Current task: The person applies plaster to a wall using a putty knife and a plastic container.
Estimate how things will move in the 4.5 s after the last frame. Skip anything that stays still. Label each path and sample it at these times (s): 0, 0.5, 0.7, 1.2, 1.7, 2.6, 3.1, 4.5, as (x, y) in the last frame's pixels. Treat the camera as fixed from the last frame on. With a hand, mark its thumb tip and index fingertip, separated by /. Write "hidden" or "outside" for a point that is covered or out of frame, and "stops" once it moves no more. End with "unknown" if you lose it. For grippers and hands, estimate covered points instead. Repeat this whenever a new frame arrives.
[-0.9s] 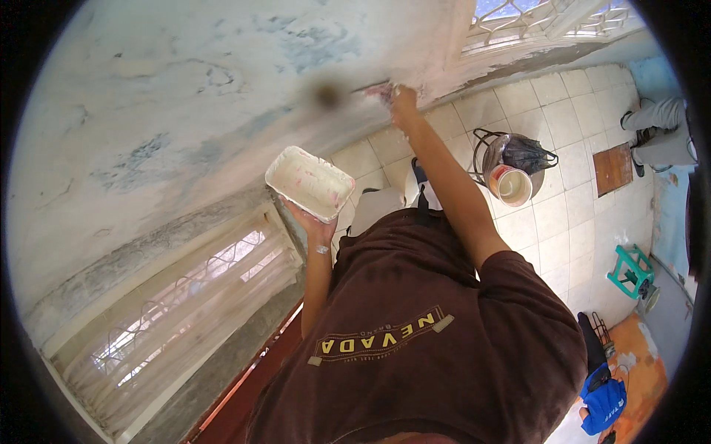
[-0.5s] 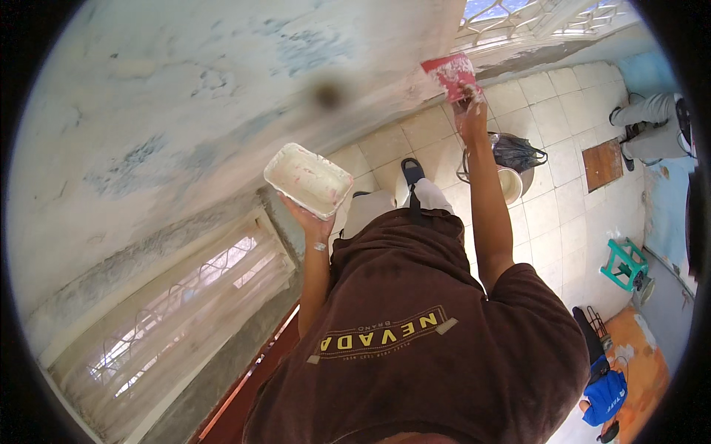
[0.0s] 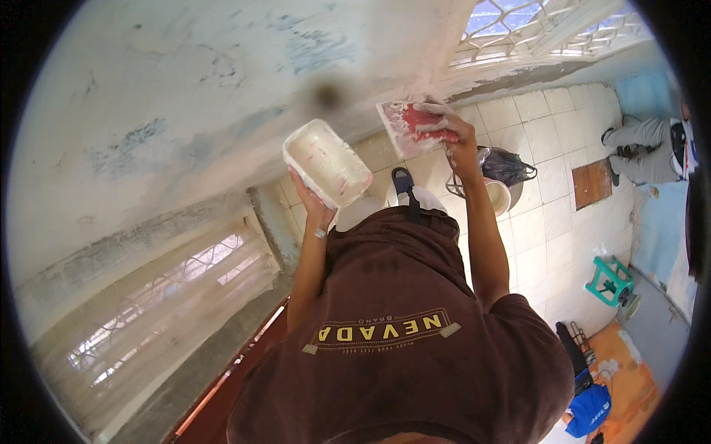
white rectangular plastic container: (327, 164) (342, 153) (332, 166) (314, 183) (303, 200) (306, 192) hidden (332, 153)
red putty knife: (413, 127) (427, 124) (423, 127) (414, 112) (398, 112) (388, 88) (400, 117) (387, 146)
left hand: (290, 169)/(315, 149) (301, 156)/(331, 135) (294, 170)/(321, 149) (282, 194)/(302, 168) (272, 213)/(293, 187) (275, 199)/(297, 179) unknown
right hand: (435, 131)/(424, 123) (437, 140)/(428, 121) (438, 140)/(430, 118) (436, 118)/(435, 103) (404, 115)/(400, 114) (398, 88)/(393, 87) (400, 111)/(399, 106) (390, 143)/(396, 124)

